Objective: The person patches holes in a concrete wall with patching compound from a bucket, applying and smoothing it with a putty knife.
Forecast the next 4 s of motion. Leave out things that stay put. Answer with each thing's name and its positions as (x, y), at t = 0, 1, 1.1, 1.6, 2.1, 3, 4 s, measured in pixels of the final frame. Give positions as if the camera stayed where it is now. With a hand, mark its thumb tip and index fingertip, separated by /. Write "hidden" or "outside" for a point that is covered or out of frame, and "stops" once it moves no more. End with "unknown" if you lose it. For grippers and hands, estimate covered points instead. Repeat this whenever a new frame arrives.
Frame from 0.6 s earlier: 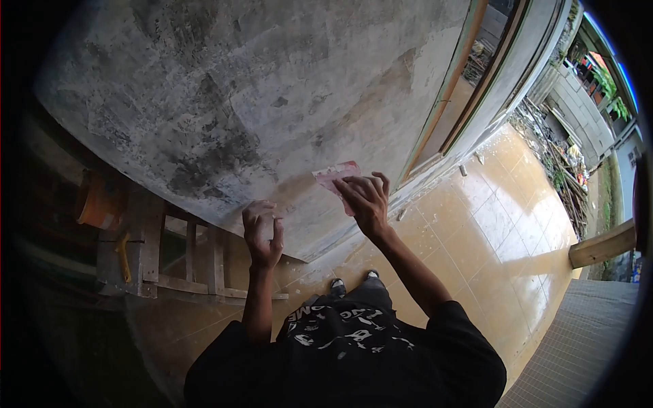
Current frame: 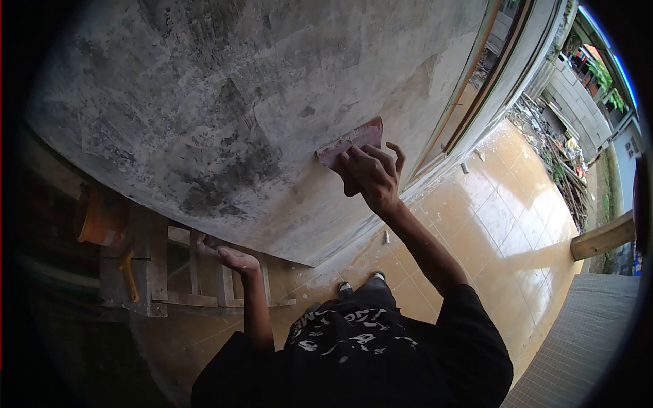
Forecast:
red plastic putty knife: (350, 149) (365, 111) (363, 119) (351, 158) (355, 163) (489, 32) (477, 17)
left hand: (225, 245)/(201, 231) (233, 243)/(202, 226) (230, 243)/(201, 224) (227, 239)/(201, 221) (223, 255)/(203, 240) (409, 145)/(412, 132) (444, 89)/(450, 82)
right hand: (345, 173)/(344, 155) (368, 142)/(364, 118) (363, 149)/(362, 127) (364, 168)/(360, 164) (362, 187)/(357, 168) (501, 41)/(499, 28) (481, 36)/(481, 23)

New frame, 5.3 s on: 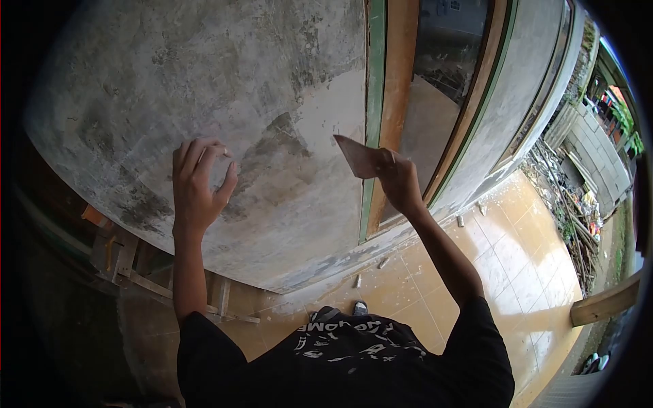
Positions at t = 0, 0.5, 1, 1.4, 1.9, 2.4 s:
red plastic putty knife: (358, 158) (289, 120) (326, 216) (327, 211) (322, 305) (297, 328)
left hand: (228, 162)/(222, 154) (207, 158)/(203, 151) (225, 192)/(221, 184) (278, 237)/(276, 232) (268, 275)/(274, 282) (270, 341)/(272, 343)
right hand: (374, 168)/(369, 158) (311, 139)/(293, 121) (339, 222)/(329, 215) (336, 214)/(335, 210) (333, 308)/(328, 309) (302, 349)/(296, 345)

